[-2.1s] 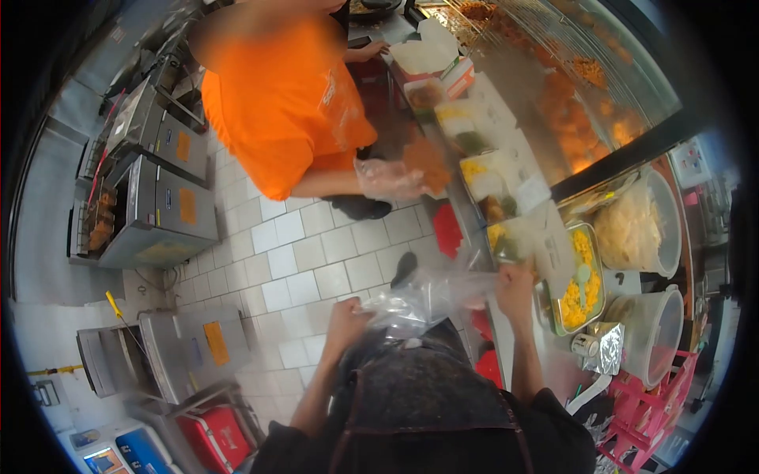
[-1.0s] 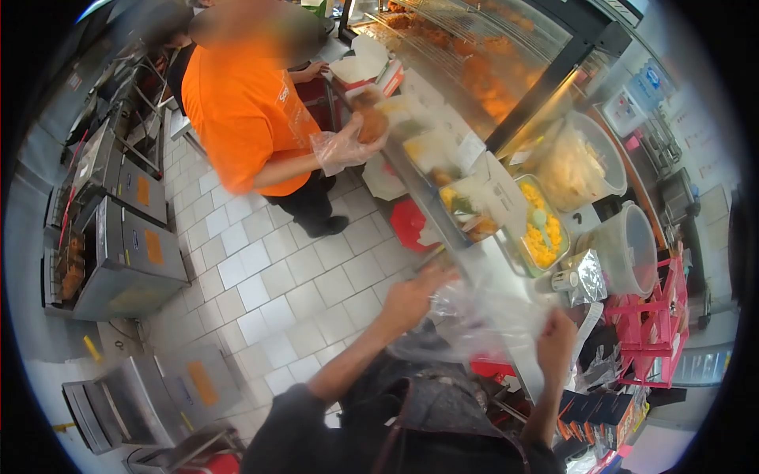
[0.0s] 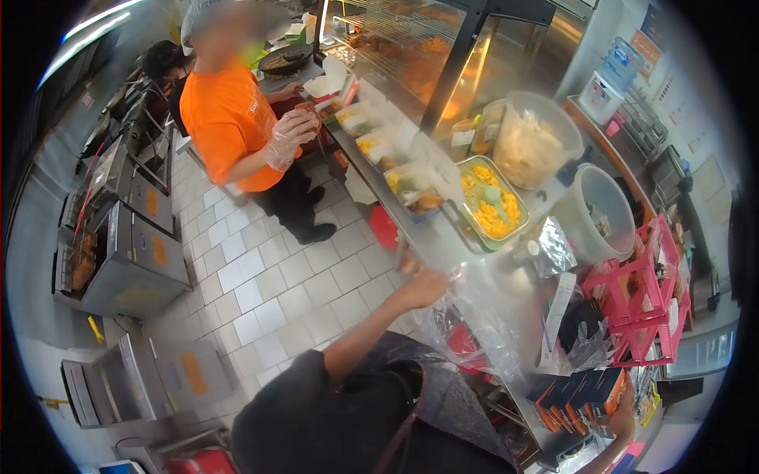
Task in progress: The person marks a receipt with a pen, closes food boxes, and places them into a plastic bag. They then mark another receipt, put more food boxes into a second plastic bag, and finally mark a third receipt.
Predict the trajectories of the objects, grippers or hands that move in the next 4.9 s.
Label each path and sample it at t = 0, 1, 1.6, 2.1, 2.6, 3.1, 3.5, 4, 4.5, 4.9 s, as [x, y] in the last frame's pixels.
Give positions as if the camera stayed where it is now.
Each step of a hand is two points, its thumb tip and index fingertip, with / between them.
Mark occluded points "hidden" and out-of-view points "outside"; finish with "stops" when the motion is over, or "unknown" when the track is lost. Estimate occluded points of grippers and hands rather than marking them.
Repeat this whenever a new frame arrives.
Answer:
clear plastic carrier bag: [465, 326] [501, 302] [517, 311] [535, 326] [537, 335] [518, 332] [525, 325] [530, 329] [518, 326] [532, 321]
orange and navy food box: [610, 389] [501, 327] [532, 294] [567, 292] [533, 318] [542, 338] [550, 352] stops
orange and navy food box: [589, 395] [589, 395] [589, 395] [589, 395] [589, 395] [589, 395] [589, 395] [588, 391] [502, 329] [509, 328]
left hand: [443, 286]/[445, 285] [488, 325]/[496, 309] [461, 361]/[476, 349] [492, 363]/[486, 362] [509, 355]/[531, 318] [501, 308]/[500, 289] [510, 270]/[504, 256] [512, 279]/[517, 280] [502, 274]/[508, 264] [510, 293]/[511, 265]
right hand: [598, 422]/[629, 373] [515, 299]/[512, 268] [519, 280]/[555, 288] [533, 303]/[547, 294] [516, 317]/[533, 308] [532, 329]/[547, 331] [530, 361]/[549, 345] [584, 413]/[614, 374] [492, 325]/[524, 305] [497, 322]/[521, 319]

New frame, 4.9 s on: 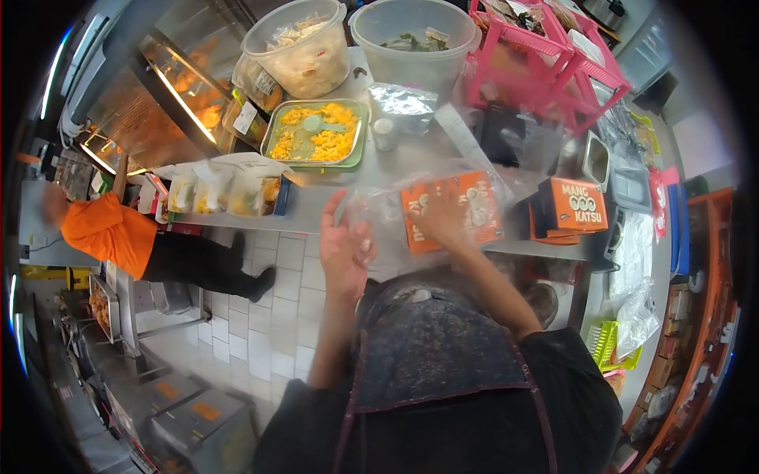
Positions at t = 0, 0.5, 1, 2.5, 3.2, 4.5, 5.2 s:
clear plastic carrier bag: [415, 213] [439, 215] [391, 207] [438, 205] [438, 205] [416, 214] [377, 195]
orange and navy food box: [427, 217] [447, 218] [447, 218] [447, 218] hidden hidden hidden
orange and navy food box: [575, 206] [569, 205] [512, 189] [444, 197] stops
orange and navy food box: [561, 225] [561, 225] [561, 225] [449, 206] [428, 218] [405, 146] [405, 146]
orange and navy food box: [551, 236] [551, 236] [551, 236] [551, 236] [551, 236] [427, 215] [398, 179]
left hand: [357, 222]/[341, 190] [376, 225]/[360, 203] [376, 179]/[381, 167] [377, 172]/[373, 154] [375, 217]/[372, 196] [298, 212]/[324, 189] [259, 120]/[267, 98]
right hand: [417, 218]/[437, 191] [582, 225]/[576, 173] [511, 248]/[525, 171] [439, 213]/[451, 157] [413, 194]/[411, 170] [455, 232]/[428, 188] [498, 233]/[502, 223]

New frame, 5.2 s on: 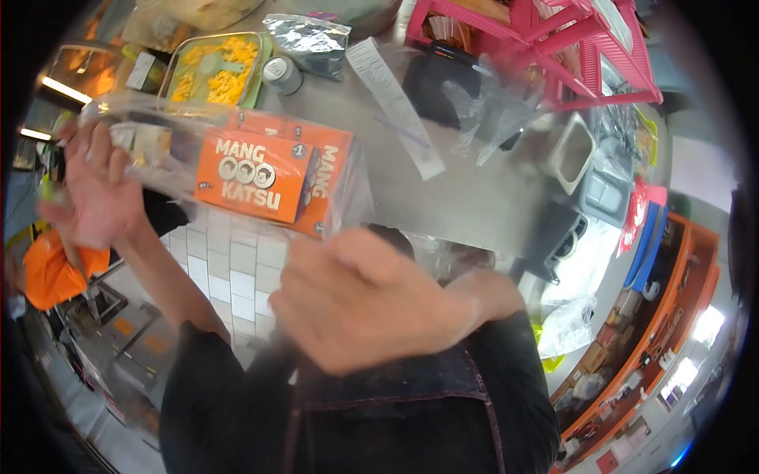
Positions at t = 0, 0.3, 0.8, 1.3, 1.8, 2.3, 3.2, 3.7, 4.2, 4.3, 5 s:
clear plastic carrier bag: [249, 166] [267, 160] [313, 167] stops
thin purple pen: [401, 130] [401, 130] [400, 144] [417, 162] [425, 156] [438, 146] stops
bunch of clear plastic cutlery packets: hidden hidden hidden hidden hidden hidden [651, 231] [636, 375] [594, 259] [593, 264] [604, 246]
left hand: [49, 207]/[73, 134] [71, 208]/[83, 166] [439, 270]/[448, 262] [422, 238]/[424, 229] [433, 203]/[430, 183] [442, 217]/[443, 206] [612, 189]/[614, 179] [605, 173]/[602, 162] [605, 171]/[597, 149] [614, 170]/[606, 148] [616, 240]/[619, 226]
right hand: [314, 307]/[320, 297] [391, 189]/[400, 169] [421, 159]/[427, 151] [439, 177]/[444, 170] [442, 173]/[446, 167] [511, 179]/[514, 181] [657, 244]/[655, 246] [642, 387]/[646, 400] [606, 248]/[605, 236] [605, 250]/[605, 239] [606, 246]/[594, 238]

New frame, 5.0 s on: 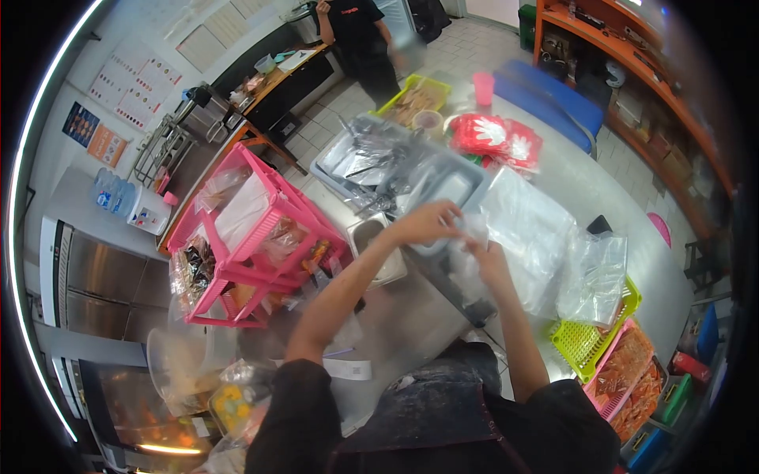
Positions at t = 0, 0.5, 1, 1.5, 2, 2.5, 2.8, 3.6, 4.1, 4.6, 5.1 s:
bunch of clear plastic cutlery packets: [470, 243] [523, 264] [530, 268] [509, 262] [478, 263] [499, 288] [517, 286] [489, 292] [451, 288] [362, 361] [224, 400]
left hand: [459, 232]/[453, 215] [401, 205]/[396, 195] [409, 214]/[388, 200] [411, 179]/[401, 182] [464, 242]/[452, 211] [417, 203]/[411, 198] [415, 205]/[410, 200] [353, 151]/[349, 149] [426, 254]/[421, 242] [350, 373]/[333, 354] [227, 473]/outside
right hand: [469, 241]/[466, 247] [525, 246]/[525, 237] [538, 253]/[541, 246] [505, 241]/[510, 233] [481, 251]/[478, 248] [499, 274]/[495, 263] [513, 278]/[508, 267] [490, 272]/[486, 261] [462, 277]/[464, 246] [358, 340]/[356, 336] [257, 427]/[238, 416]

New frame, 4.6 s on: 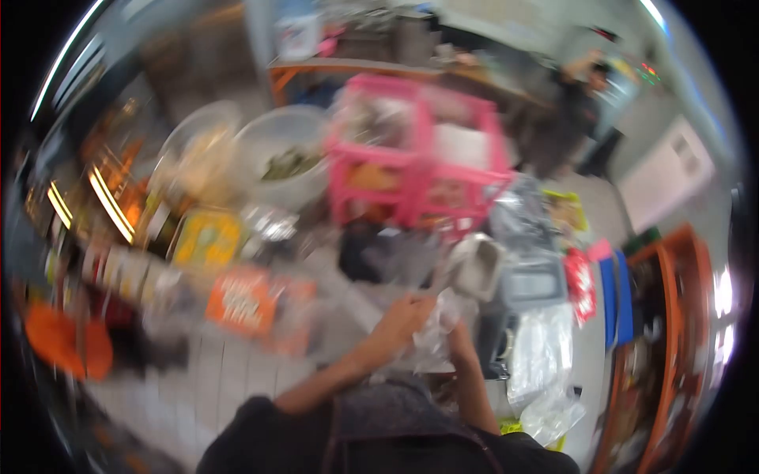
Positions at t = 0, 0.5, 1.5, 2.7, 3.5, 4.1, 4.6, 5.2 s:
clear plastic carrier bag: [249, 306] [240, 307] [252, 299] [258, 304] [307, 286] [380, 296] [293, 329] [287, 318]
orange and navy food box: [291, 314] [291, 314] [291, 314] [291, 314] [322, 329] [387, 343] [307, 309] [303, 315]
orange and navy food box: [241, 301] [241, 301] [241, 301] [241, 301] [275, 290] [350, 280] [256, 308] [253, 312]
bunch of clear plastic cutlery packets: [436, 332] [295, 246] hidden hidden hidden hidden hidden hidden
left hand: [428, 333]/[434, 307] [163, 303]/[155, 298] [157, 254]/[173, 253] [265, 338]/[258, 304] [263, 341]/[240, 305] [300, 348]/[314, 298] [274, 354]/[273, 313] [261, 328]/[257, 301]
right hand: [443, 314]/[436, 309] [290, 301]/[286, 273] [296, 340]/[303, 311] [234, 310]/[228, 298] [215, 240]/[228, 223] [343, 207]/[345, 194] [247, 357]/[252, 348] [261, 345]/[256, 315]

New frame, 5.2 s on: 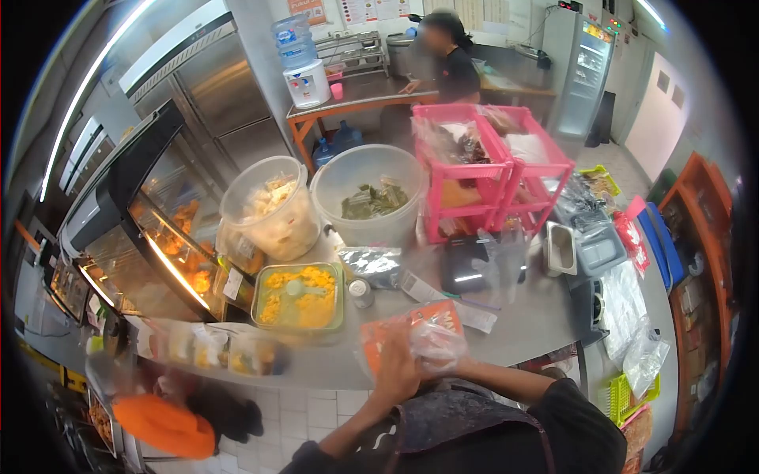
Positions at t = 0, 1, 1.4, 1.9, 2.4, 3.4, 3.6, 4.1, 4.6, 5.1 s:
clear plastic carrier bag: [415, 344] [402, 301] [513, 181] [575, 259] [442, 320] [412, 321] [411, 323] [415, 315] [419, 316] [406, 320]
orange and navy food box: [441, 332] [446, 312] [554, 152] [600, 273] [459, 359] [426, 340] stops
orange and navy food box: [391, 344] [391, 285] [524, 119] [576, 223] [437, 294] [399, 308] stops
left hand: [417, 352]/[410, 326] [404, 347]/[405, 328] [514, 316]/[525, 315] [389, 313]/[429, 339] [437, 335]/[432, 306] [399, 317]/[393, 315] [393, 320]/[386, 313] [392, 322]/[386, 311] [392, 314]/[399, 303] [391, 310]/[386, 313]
right hand: [410, 372]/[398, 345] [413, 157]/[402, 190] [550, 54]/[542, 59] [603, 176]/[583, 141] [454, 303]/[456, 288] [548, 234]/[550, 236] [553, 258]/[555, 258] [575, 248]/[582, 250] [420, 297]/[413, 295] [416, 320]/[409, 316]

